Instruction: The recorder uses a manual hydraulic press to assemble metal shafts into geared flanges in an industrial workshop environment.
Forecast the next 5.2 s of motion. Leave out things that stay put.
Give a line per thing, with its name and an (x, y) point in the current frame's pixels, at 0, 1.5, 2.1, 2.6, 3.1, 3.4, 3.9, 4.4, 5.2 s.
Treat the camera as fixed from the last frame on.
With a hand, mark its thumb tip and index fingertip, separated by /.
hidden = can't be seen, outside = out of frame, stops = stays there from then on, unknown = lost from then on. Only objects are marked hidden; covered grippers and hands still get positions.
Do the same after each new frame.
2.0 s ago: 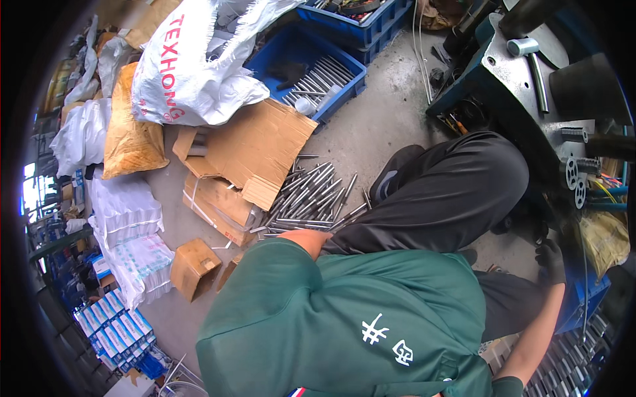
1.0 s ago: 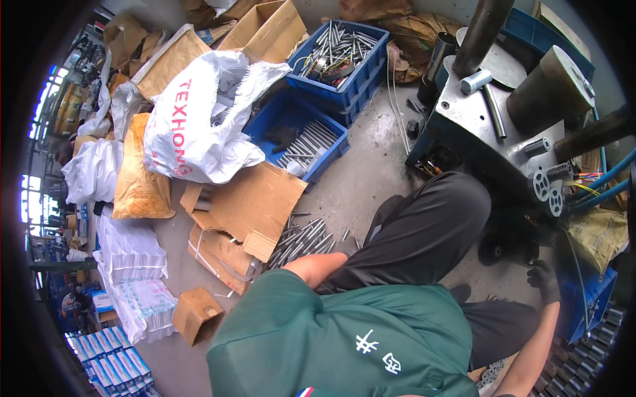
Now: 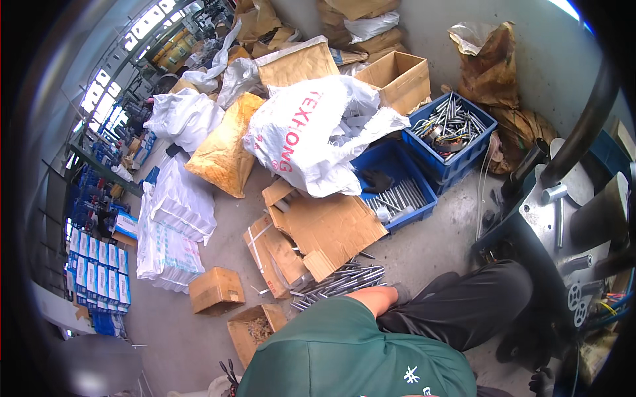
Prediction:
steel shaft: hidden (562, 276) hidden hidden (575, 310) (573, 327) (591, 333) (589, 327) (599, 328)
left hand: (401, 301)/(405, 301) (580, 243)/(578, 245) (568, 261)/(566, 267) (565, 300)/(570, 295) (556, 314)/(562, 307) (557, 329)/(561, 323) (566, 322)/(577, 307) (559, 316)/(576, 307) (559, 316)/(572, 308)
right hand: (540, 374)/(540, 369) (590, 312)/(602, 298) (587, 291)/(598, 284) (595, 298)/(605, 290) (572, 316)/(582, 302) (571, 338)/(581, 330) (598, 331)/(600, 323) (604, 327)/(596, 325) (609, 325)/(606, 321)

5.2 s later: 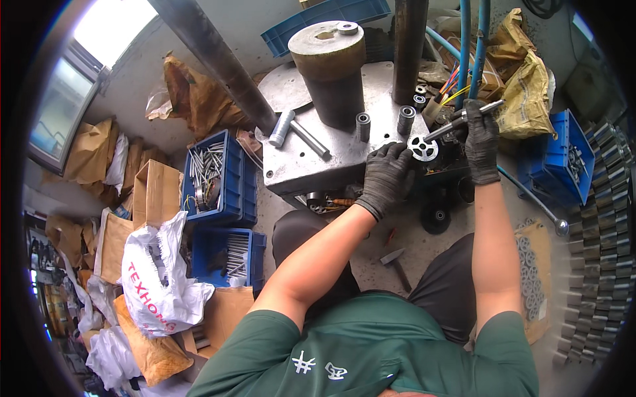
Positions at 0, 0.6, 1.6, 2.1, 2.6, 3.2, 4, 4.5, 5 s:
steel shaft: (459, 122) (436, 114) (438, 133) (441, 158) (448, 184) (414, 192) (358, 198) (352, 184) (337, 175)
round slotted metal flange: hidden hidden hidden hidden hidden hidden (378, 225) (365, 202) (352, 194)
long steel sleeve tube: (309, 139) (309, 139) (309, 139) (309, 139) (309, 139) (309, 139) (309, 139) (311, 133) (309, 123)
small ball bearing: hidden hidden hidden hidden hidden hidden (348, 186) (342, 169) (330, 159)
left hand: (409, 173)/(410, 154) (410, 174)/(409, 153) (405, 160)/(403, 137) (411, 169)/(413, 137) (425, 166)/(429, 139) (414, 166)/(406, 132) (368, 199)/(381, 207) (353, 175)/(377, 188) (347, 173)/(353, 178)
right hand: (466, 107)/(460, 108) (427, 102)/(429, 105) (429, 128)/(432, 131) (432, 153)/(432, 146) (437, 180)/(437, 167) (397, 189)/(401, 179) (453, 179)/(439, 158) (424, 187)/(423, 176) (423, 212)/(424, 199)

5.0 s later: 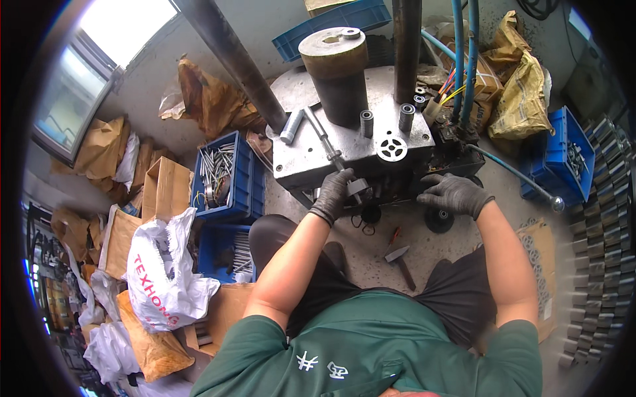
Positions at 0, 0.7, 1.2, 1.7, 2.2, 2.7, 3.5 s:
steel shaft: (342, 171) (321, 100) (301, 56) (322, 77) (301, 45) (304, 53) (309, 14)
round slotted metal flange: (356, 188) (338, 122) (319, 77) (345, 102) (319, 66) (323, 71) (323, 35)
long steel sleeve tube: (315, 122) (267, 18) outside outside outside (249, 4) outside
small ball bearing: (335, 156) (314, 84) (293, 42) (311, 58) (292, 31) (289, 34) outside
left hand: (351, 169)/(356, 174) (340, 105)/(338, 99) (318, 60)/(317, 57) (340, 82)/(347, 85) (318, 47)/(322, 44) (320, 51)/(322, 51) (321, 12)/(319, 15)
right hand: (423, 203)/(425, 192) (439, 202)/(435, 196) (442, 199)/(441, 192) (440, 202)/(436, 195) (441, 203)/(436, 195) (440, 205)/(434, 195) (436, 210)/(430, 200)

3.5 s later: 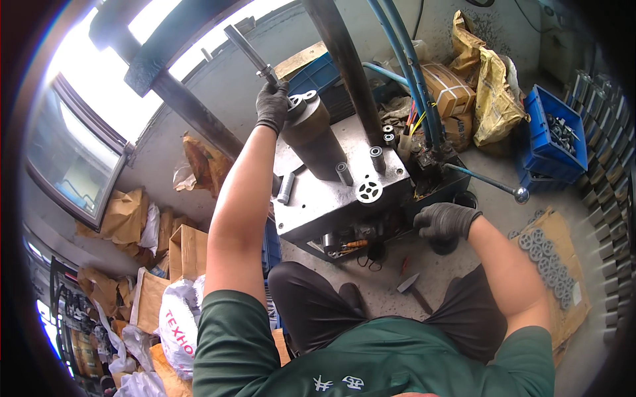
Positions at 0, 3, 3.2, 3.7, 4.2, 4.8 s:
long steel sleeve tube: (245, 48) (264, 47) (252, 48) (258, 47) (260, 46) (263, 56)
blue press lever with ball knob: (484, 179) (480, 174) (475, 197) (477, 201) (475, 199) (471, 185)
left hand: (285, 83)/(285, 85) (274, 69)/(278, 69) (269, 63)/(276, 64) (273, 65)/(278, 68) (275, 65)/(277, 66) (285, 79)/(279, 77)
right hand: (422, 235)/(418, 227) (486, 160)/(479, 142) (491, 244)/(487, 236) (490, 251)/(494, 248) (489, 247)/(497, 245) (494, 210)/(492, 196)

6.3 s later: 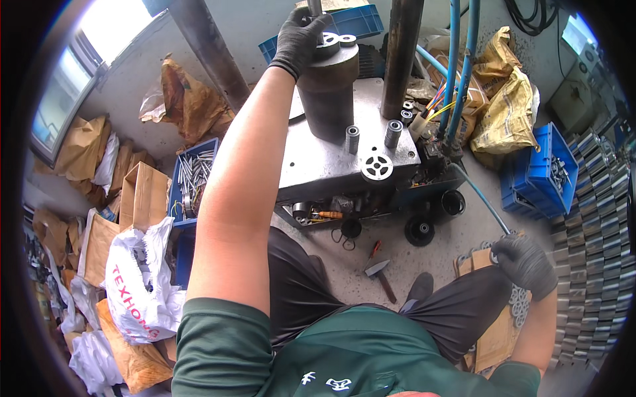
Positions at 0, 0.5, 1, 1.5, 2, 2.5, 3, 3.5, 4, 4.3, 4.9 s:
blue press lever with ball knob: (484, 201) (481, 202) (483, 199) (483, 198) (482, 197) (496, 141) (495, 132) (499, 135) (485, 187) (505, 195) (505, 195)
small ball bearing: (353, 131) (353, 131) (353, 131) (353, 131) (353, 131) (353, 131) (353, 131) (353, 131) (368, 153) (378, 167) (398, 199)
left hand: (324, 21)/(317, 13) (313, 17)/(315, 11) (313, 22)/(318, 16) (313, 27)/(319, 18) (318, 26)/(322, 20) (316, 22)/(322, 15) (281, 24)/(285, 17) (295, 32)/(296, 28) (355, 137)/(355, 126) (354, 134)/(351, 130) (397, 192)/(399, 173)
right hand: (501, 256)/(496, 247) (500, 260)/(495, 248) (502, 254)/(497, 243) (506, 249)/(500, 237) (506, 249)/(498, 238) (532, 78)/(531, 73) (512, 60)/(522, 65) (523, 74)/(527, 74) (506, 211)/(512, 198) (430, 230)/(427, 218) (401, 212)/(406, 190)

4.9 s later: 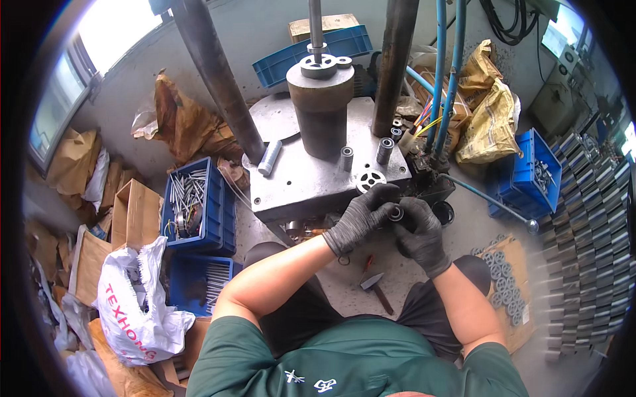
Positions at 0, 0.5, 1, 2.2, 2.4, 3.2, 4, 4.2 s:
steel shaft: (317, 55) (317, 55) (312, 50) (315, 54) (316, 53) (319, 45) (322, 46) (320, 41)
round slotted metal flange: (318, 66) (318, 66) (318, 64) (313, 51) (313, 50) (316, 40) (317, 36) (320, 31)
long steel sleeve tube: (315, 22) (315, 22) (309, 14) (245, 41) (246, 37) (265, 4) outside outside
blue press lever with ball knob: (489, 198) (489, 198) (489, 198) (489, 198) (489, 198) (487, 194) (479, 148) (479, 145)
small ball bearing: (395, 212) (405, 210) hidden (341, 64) (341, 62) (334, 69) (330, 69) (325, 67)
small ball bearing: (316, 48) (316, 48) hidden (289, 47) (289, 45) hidden hidden hidden
left hand: (394, 205)/(395, 188) (338, 107)/(333, 98) (329, 54)/(315, 46) (302, 38)/(289, 35) (308, 36)/(300, 38) (317, 26)/(315, 27) (315, 23)/(314, 23) (330, 21)/(320, 22)
right hand: (398, 224)/(403, 203) (402, 222)/(405, 212) (389, 199)/(392, 188) (330, 69)/(344, 51) (335, 68)/(347, 51) (511, 201)/(514, 194) (496, 89)/(499, 85) (490, 87)/(496, 88)

